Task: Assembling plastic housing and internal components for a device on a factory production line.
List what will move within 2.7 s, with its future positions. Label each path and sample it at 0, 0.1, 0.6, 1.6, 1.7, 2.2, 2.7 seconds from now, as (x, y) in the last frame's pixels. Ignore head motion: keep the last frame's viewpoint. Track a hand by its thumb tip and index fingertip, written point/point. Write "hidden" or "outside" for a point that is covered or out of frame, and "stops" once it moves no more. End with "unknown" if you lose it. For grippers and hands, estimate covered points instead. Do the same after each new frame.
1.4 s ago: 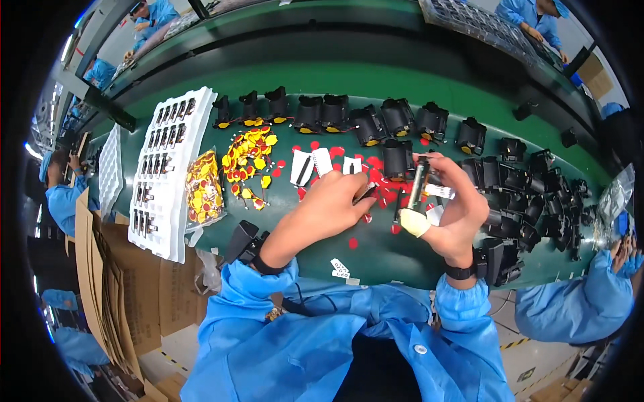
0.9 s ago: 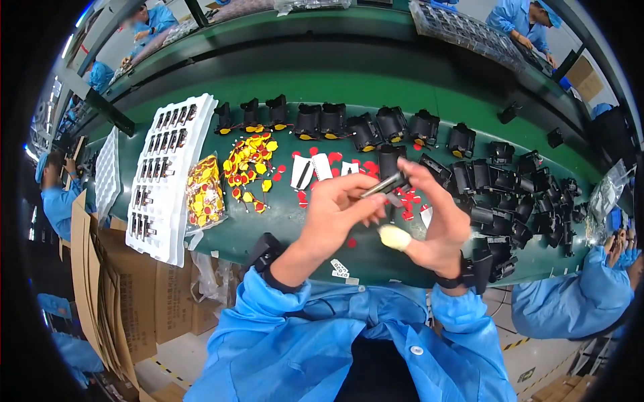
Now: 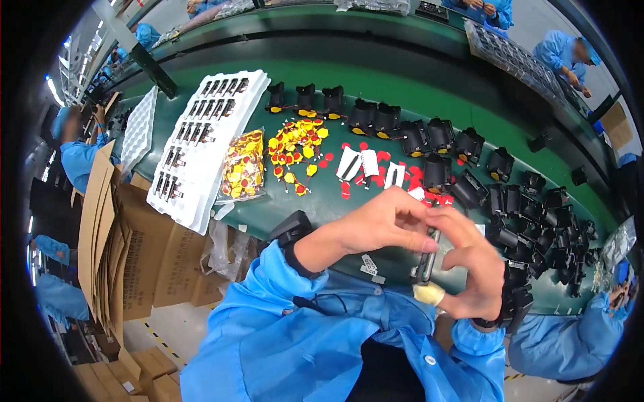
small printer module with metal bar: (428, 256) (460, 221) (472, 178) (458, 202) (452, 202) (445, 205) (446, 205)
black plastic housing: (276, 97) (276, 97) (272, 91) (426, 193) (427, 197) (427, 206) (425, 208)
left hand: (432, 248)/(434, 238) (402, 197)/(406, 183) (274, 113)/(276, 78) (407, 207)/(435, 164) (407, 212)/(431, 170) (406, 217)/(429, 176) (410, 226)/(433, 180)
right hand: (423, 286)/(447, 264) (453, 258)/(480, 228) (473, 201)/(490, 183) (455, 231)/(475, 208) (446, 228)/(462, 208) (442, 231)/(455, 209) (444, 232)/(454, 204)

